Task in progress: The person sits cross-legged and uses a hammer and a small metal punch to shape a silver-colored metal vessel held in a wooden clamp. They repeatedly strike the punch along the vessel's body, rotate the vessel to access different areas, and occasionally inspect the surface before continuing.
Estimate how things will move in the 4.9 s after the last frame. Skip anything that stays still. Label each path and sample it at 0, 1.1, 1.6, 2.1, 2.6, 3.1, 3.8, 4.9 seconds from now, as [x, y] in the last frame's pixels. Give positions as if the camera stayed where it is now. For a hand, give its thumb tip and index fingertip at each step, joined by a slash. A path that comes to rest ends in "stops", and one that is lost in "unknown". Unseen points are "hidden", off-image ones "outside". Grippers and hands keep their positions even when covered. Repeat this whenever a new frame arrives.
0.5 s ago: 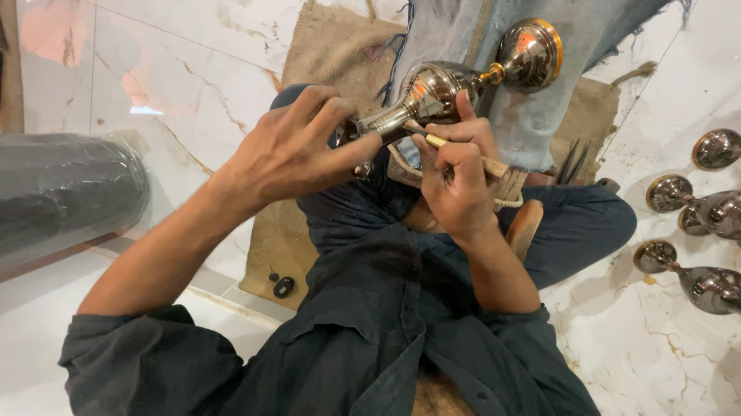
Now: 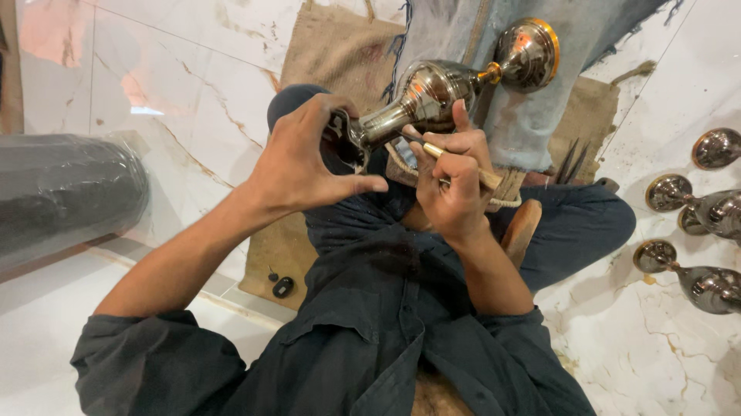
silver metal vase: [435, 95] [453, 100] [531, 83] [514, 91] [526, 81] stops
small metal punch: [454, 162] hidden [489, 220] [522, 209] [551, 191] [464, 219] [558, 120] [533, 112]
wooden bat-shaped hammer: [520, 233] [520, 233] [520, 233] [520, 233] [520, 233] [526, 258] [595, 268] [647, 146]
clamp rope loop: [404, 165] [436, 182] [395, 164] [468, 183] [469, 178] [471, 184] stops
left hand: [383, 189]/[351, 107] [366, 173]/[381, 161] [492, 186]/[462, 135] [445, 193]/[467, 163] [446, 176]/[455, 149] [479, 226]/[490, 196] [530, 144]/[571, 110] [513, 132]/[546, 100]
right hand: [413, 145]/[438, 165] [469, 189]/[476, 187] [479, 211]/[478, 207] [479, 186]/[489, 179] [488, 192]/[501, 183] [502, 278]/[543, 233] [544, 284]/[596, 265] [618, 171]/[660, 132]

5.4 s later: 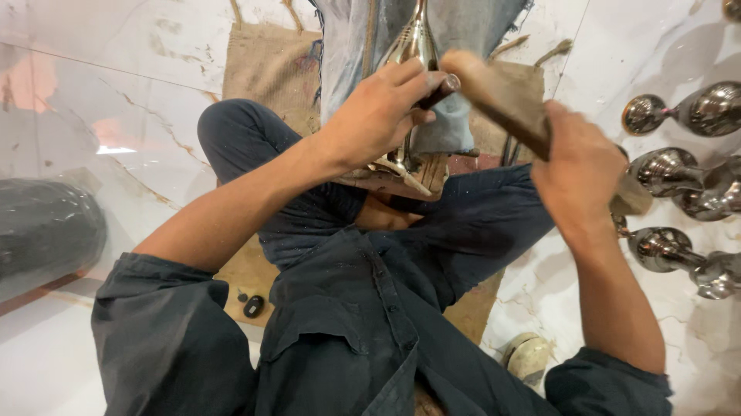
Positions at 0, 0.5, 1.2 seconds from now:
wooden bat-shaped hammer: [535, 125] [607, 80] [701, 76]
right hand: [541, 150]/[553, 103] [562, 140]/[588, 89] [582, 137]/[620, 97]

